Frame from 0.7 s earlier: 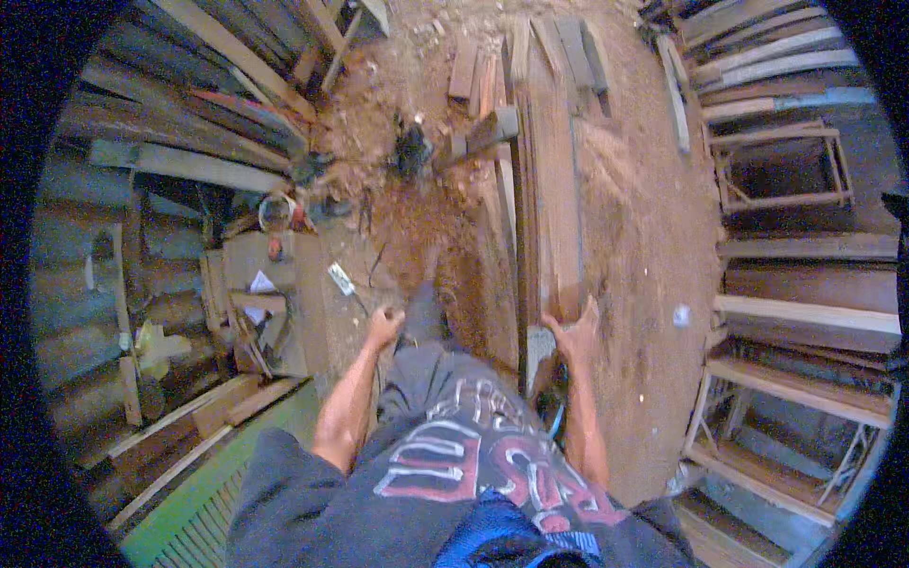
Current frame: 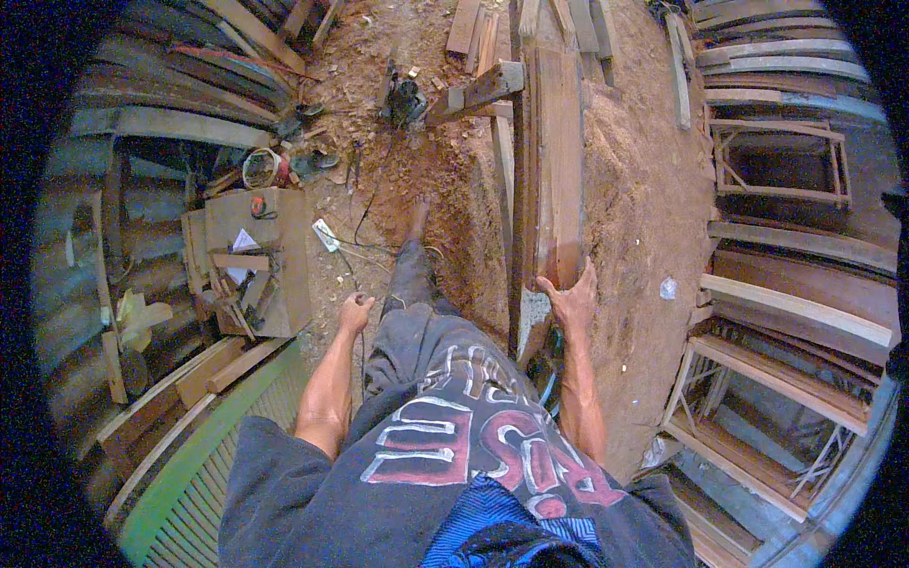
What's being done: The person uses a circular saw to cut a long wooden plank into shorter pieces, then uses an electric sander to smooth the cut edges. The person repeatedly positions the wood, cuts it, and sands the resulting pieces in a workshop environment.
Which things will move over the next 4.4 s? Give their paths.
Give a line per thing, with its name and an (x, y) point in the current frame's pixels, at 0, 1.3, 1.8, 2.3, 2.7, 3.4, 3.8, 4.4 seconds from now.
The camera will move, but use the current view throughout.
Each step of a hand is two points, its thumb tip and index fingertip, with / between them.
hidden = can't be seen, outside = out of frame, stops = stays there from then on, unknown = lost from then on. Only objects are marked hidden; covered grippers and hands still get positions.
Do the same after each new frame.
wooden plank with a pale painted stripe: (558, 159) (578, 158) (601, 155) (600, 168) stops
teal electric hand planer: (545, 381) (564, 366) (559, 370) (562, 335) (562, 289) (554, 302) (554, 234) (546, 321)
left hand: (373, 300)/(361, 295) (486, 244)/(474, 239) (536, 249)/(512, 217) (393, 270)/(382, 262) (350, 312)/(340, 311) (361, 303)/(353, 299) (361, 302)/(352, 297) (360, 315)/(352, 310)
right hand: (537, 280)/(592, 259) (581, 378)/(588, 373) (578, 404)/(555, 400) (575, 368)/(555, 365) (575, 318)/(555, 320) (567, 330)/(551, 327) (565, 254)/(561, 253) (564, 357)/(551, 351)

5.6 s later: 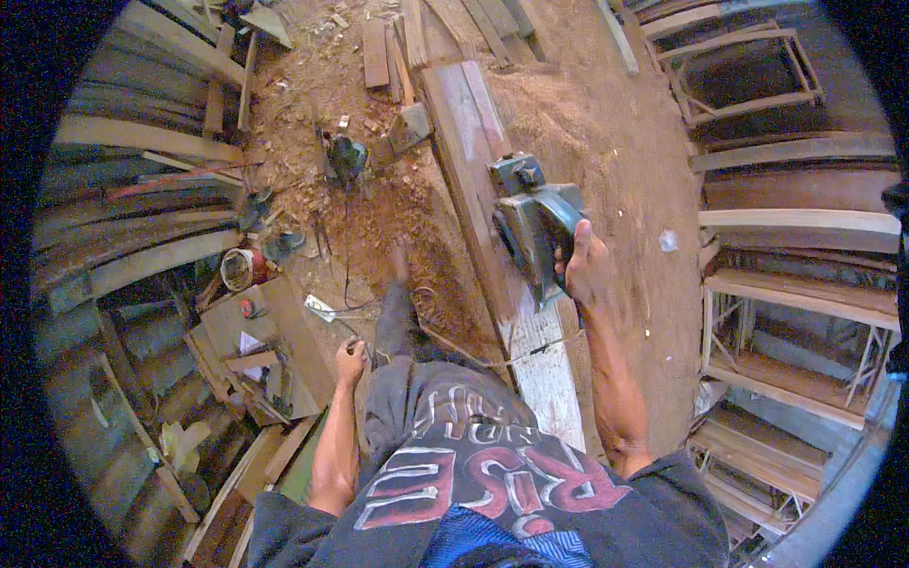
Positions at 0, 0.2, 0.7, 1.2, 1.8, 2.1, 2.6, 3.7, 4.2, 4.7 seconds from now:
wooden plank with a pale painted stripe: (480, 173) (480, 173) (480, 173) (480, 173) (480, 173) (480, 173) (480, 173) (521, 204) (564, 284) (534, 239)
teal electric hand planer: (537, 220) (509, 152) (508, 126) (517, 130) (538, 205) (550, 232) (483, 56) (577, 424) (586, 421) (586, 422)
left hand: (362, 345)/(358, 342) (362, 348)/(358, 346) (357, 356)/(355, 355) (363, 349)/(359, 347) (363, 354)/(361, 354) (365, 349)/(361, 347) (362, 346)/(359, 344) (534, 220)/(485, 185) (490, 249)/(501, 240) (516, 246)/(459, 220)
right hand: (582, 226)/(561, 248) (552, 133)/(539, 163) (541, 124)/(546, 114) (554, 122)/(551, 144) (582, 212)/(571, 226) (601, 240)/(577, 263) (519, 23)/(508, 51) (609, 417)/(594, 429) (621, 404)/(605, 423) (623, 405)/(605, 427)

